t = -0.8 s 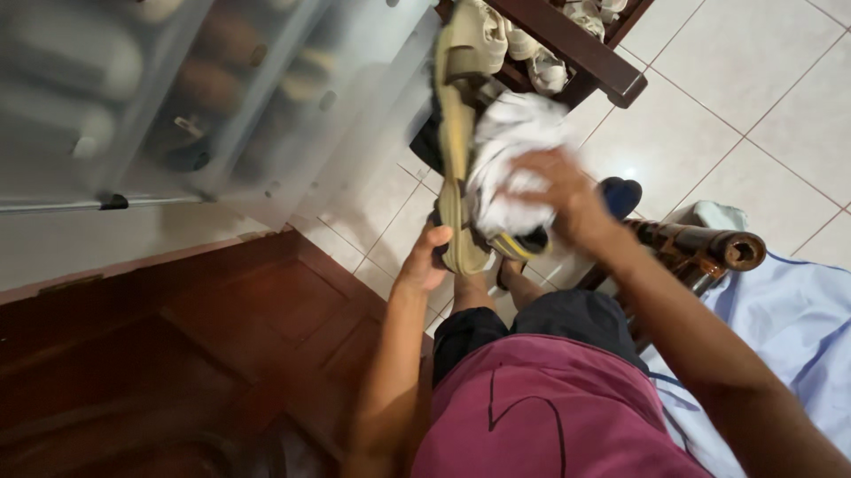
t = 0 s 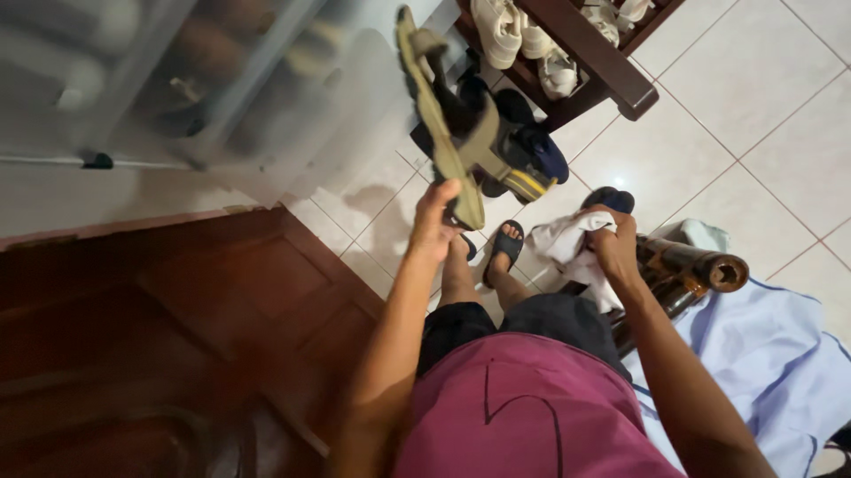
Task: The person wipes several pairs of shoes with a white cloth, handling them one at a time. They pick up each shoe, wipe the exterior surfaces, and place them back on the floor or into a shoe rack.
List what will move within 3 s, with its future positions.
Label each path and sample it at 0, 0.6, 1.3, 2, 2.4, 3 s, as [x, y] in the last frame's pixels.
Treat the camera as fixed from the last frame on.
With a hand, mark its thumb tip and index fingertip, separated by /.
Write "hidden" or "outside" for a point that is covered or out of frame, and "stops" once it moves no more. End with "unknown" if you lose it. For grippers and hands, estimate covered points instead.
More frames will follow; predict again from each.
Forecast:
olive strapped sandal: [452, 122] [456, 149] [436, 173] [454, 172] [445, 167] [443, 169]
white cloth: [574, 250] [509, 257] [544, 254] [535, 265] [518, 262] [513, 266]
translucent plastic shoe cabinet door: [306, 73] [306, 73] [306, 73] [326, 109] [290, 115] [226, 122]
left hand: [450, 185]/[460, 177] [473, 203]/[455, 209] [448, 198]/[432, 191] [370, 155]/[371, 162] [303, 159]/[308, 157] [237, 125]/[244, 123]
right hand: [594, 228]/[576, 220] [504, 230]/[509, 208] [541, 241]/[536, 217] [499, 225]/[516, 217] [490, 221]/[507, 212] [484, 219]/[504, 217]

